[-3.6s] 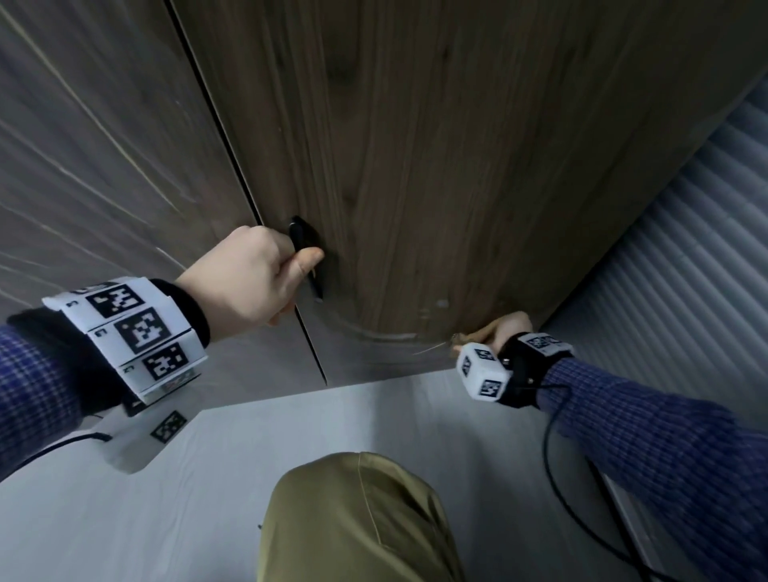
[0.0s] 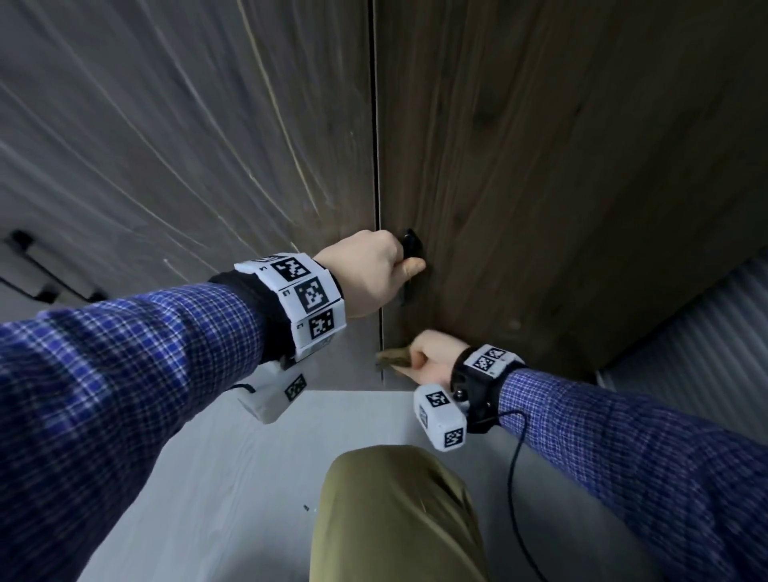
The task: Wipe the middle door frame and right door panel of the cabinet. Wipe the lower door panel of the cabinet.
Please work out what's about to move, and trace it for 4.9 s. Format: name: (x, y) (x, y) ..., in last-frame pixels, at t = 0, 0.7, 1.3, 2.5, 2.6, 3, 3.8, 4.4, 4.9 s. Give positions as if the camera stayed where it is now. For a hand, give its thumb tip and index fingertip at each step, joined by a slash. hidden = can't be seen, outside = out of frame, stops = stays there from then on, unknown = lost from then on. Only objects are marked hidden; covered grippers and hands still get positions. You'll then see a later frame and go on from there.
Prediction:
tan cleaning cloth: (395, 358) (374, 367) (414, 381) (518, 360) (485, 343) (460, 336) outside (97, 17) (230, 115)
left hand: (421, 256)/(380, 281) (418, 255)/(382, 280) (421, 255)/(384, 277) (27, 261)/outside (51, 259)/outside (117, 255)/outside (92, 257)/outside (82, 259)/outside (81, 270)/outside
right hand: (408, 363)/(402, 350) (394, 376)/(383, 366) (423, 383)/(407, 386) (561, 378)/(520, 356) (523, 359)/(495, 341) (489, 348)/(469, 332) (446, 3)/outside (167, 75)/outside (284, 165)/(249, 80)

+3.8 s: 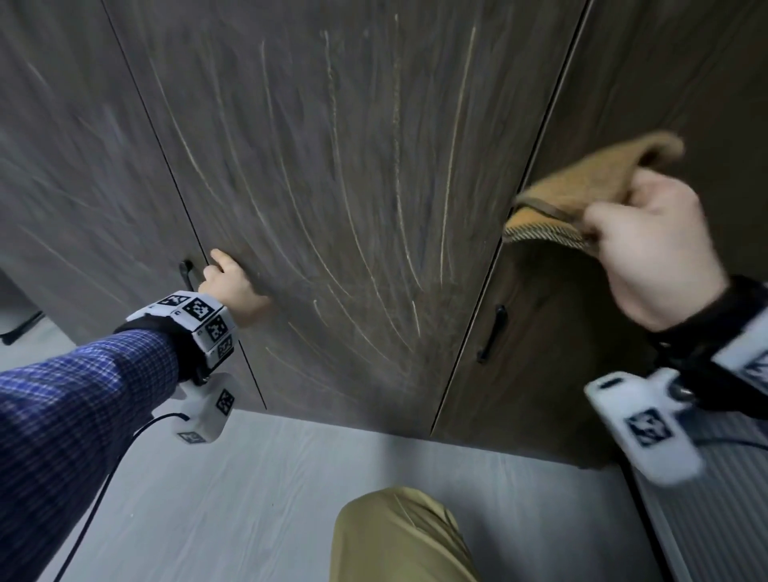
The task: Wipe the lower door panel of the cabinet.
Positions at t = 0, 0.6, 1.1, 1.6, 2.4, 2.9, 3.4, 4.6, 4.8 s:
tan cleaning cloth: (584, 196) (377, 176) (416, 224) (383, 237) (373, 22) (263, 137) (275, 252) (260, 255) (239, 219)
left hand: (272, 293)/(210, 249) (268, 294)/(211, 252) (264, 301)/(213, 250) (256, 303)/(210, 248) (247, 305)/(213, 253) (252, 314)/(216, 254) (251, 314)/(213, 251) (244, 310)/(226, 280) (236, 307)/(226, 287)
right hand: (582, 206)/(568, 180) (406, 208)/(401, 170) (443, 257)/(435, 208) (419, 265)/(391, 210) (402, 82)/outside (305, 156)/(275, 108) (306, 270)/(284, 231) (295, 270)/(283, 246) (266, 225)/(255, 191)

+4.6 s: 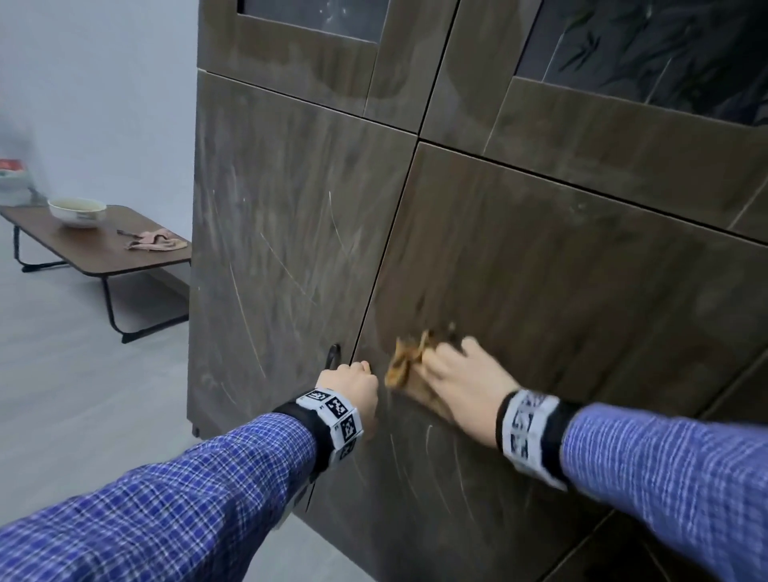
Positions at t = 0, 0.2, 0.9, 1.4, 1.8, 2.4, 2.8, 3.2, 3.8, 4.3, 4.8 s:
tan cleaning cloth: (412, 368) (417, 336) (469, 314) (474, 367) (438, 271) (374, 378) (400, 525) (368, 506) (393, 490) (446, 375) (517, 387)
left hand: (371, 410)/(363, 375) (367, 404)/(362, 381) (366, 392)/(365, 383) (366, 402)/(367, 392) (363, 397)/(361, 378) (347, 433)/(354, 372) (345, 430)/(353, 367) (347, 427)/(351, 371) (351, 427)/(352, 375) (370, 418)/(359, 395) (370, 413)/(356, 388)
right hand: (442, 395)/(430, 367) (444, 351)/(433, 316) (516, 329)/(488, 285) (516, 398)/(491, 354) (458, 312)/(448, 261) (386, 415)/(375, 384) (423, 555)/(396, 510) (395, 536)/(370, 499) (421, 529)/(396, 484) (468, 437)/(460, 378) (550, 448)/(530, 387)

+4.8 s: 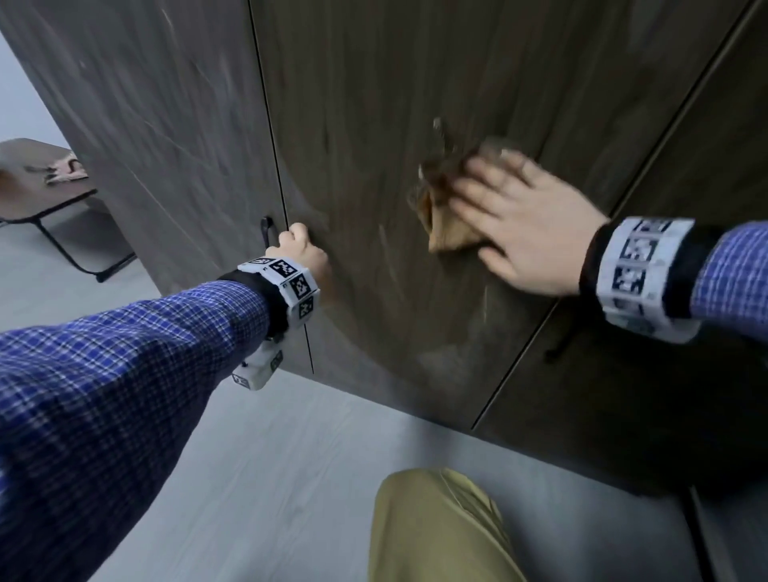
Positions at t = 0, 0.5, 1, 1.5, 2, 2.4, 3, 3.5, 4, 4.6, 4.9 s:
tan cleaning cloth: (450, 204) (477, 350) (495, 335) (476, 157) (413, 369) (399, 327) (391, 375) (400, 393) (421, 406) (429, 403) (335, 341)
left hand: (321, 275)/(303, 256) (340, 289)/(318, 269) (328, 301)/(307, 276) (315, 293)/(296, 280) (310, 301)/(295, 287) (305, 301)/(291, 272) (304, 297)/(294, 264) (304, 293)/(294, 269) (310, 297)/(298, 255) (222, 352)/(212, 308) (261, 358)/(258, 318)
right hand: (489, 256)/(466, 201) (539, 389)/(503, 348) (560, 372)/(517, 323) (497, 221)/(485, 157) (440, 389)/(408, 361) (427, 354)/(399, 316) (414, 398)/(392, 368) (412, 398)/(393, 379) (435, 427)/(413, 413) (453, 408)/(423, 391) (357, 357)/(335, 336)

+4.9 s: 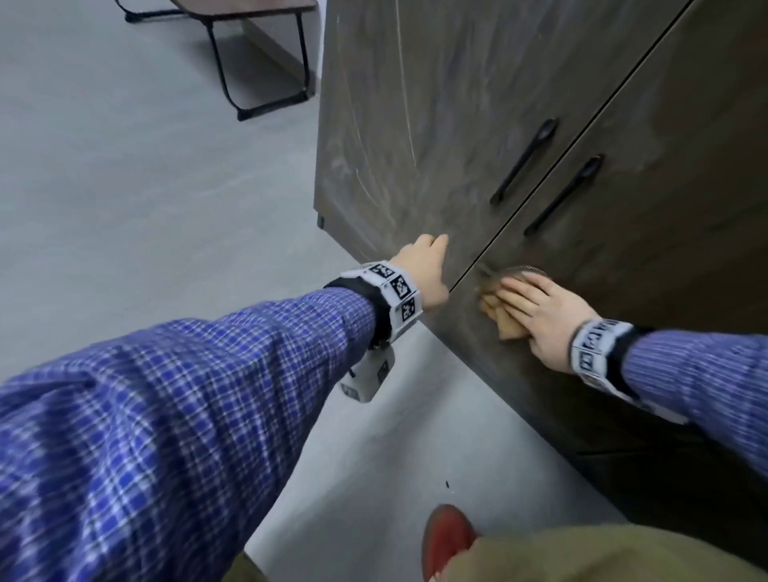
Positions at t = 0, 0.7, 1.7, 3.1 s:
tan cleaning cloth: (503, 302) (442, 315) (602, 225) outside
left hand: (434, 287)/(440, 239) (515, 173)/(498, 174) (518, 166)/(497, 178) (498, 82)/(482, 86)
right hand: (525, 334)/(501, 296) (464, 339)/(447, 311) (657, 268)/(621, 215) outside

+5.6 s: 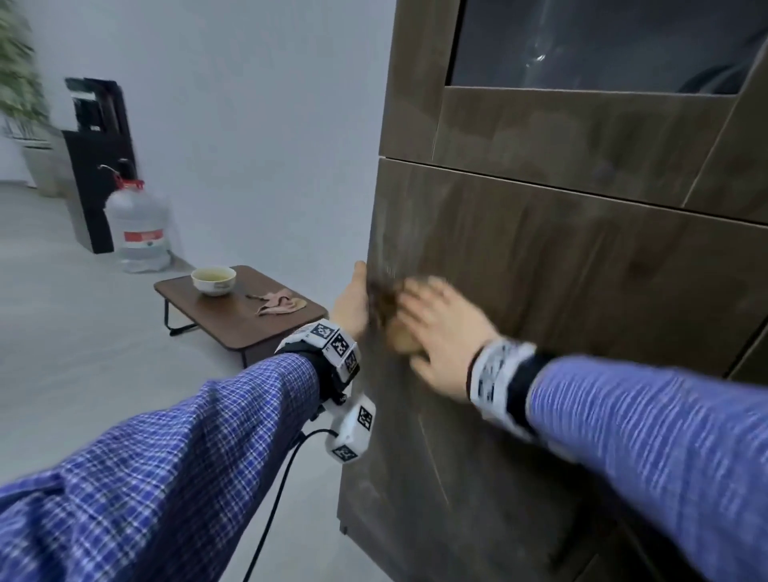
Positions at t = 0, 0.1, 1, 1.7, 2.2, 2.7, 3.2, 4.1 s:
tan cleaning cloth: (396, 318) (392, 229) (429, 258) (497, 231) (376, 406) (399, 522) (407, 537) (431, 390)
left hand: (357, 252)/(379, 285) (362, 255)/(385, 287) (363, 245)/(386, 283) (364, 277)/(385, 297) (342, 345)/(366, 364) (342, 385)/(345, 400) (340, 388)/(347, 396) (378, 384)/(367, 384)
right hand: (422, 361)/(415, 312) (405, 275)/(409, 226) (432, 316)/(441, 257) (487, 296)/(500, 233) (388, 443)/(379, 394) (408, 542)/(386, 500) (424, 579)/(396, 523) (464, 444)/(448, 395)

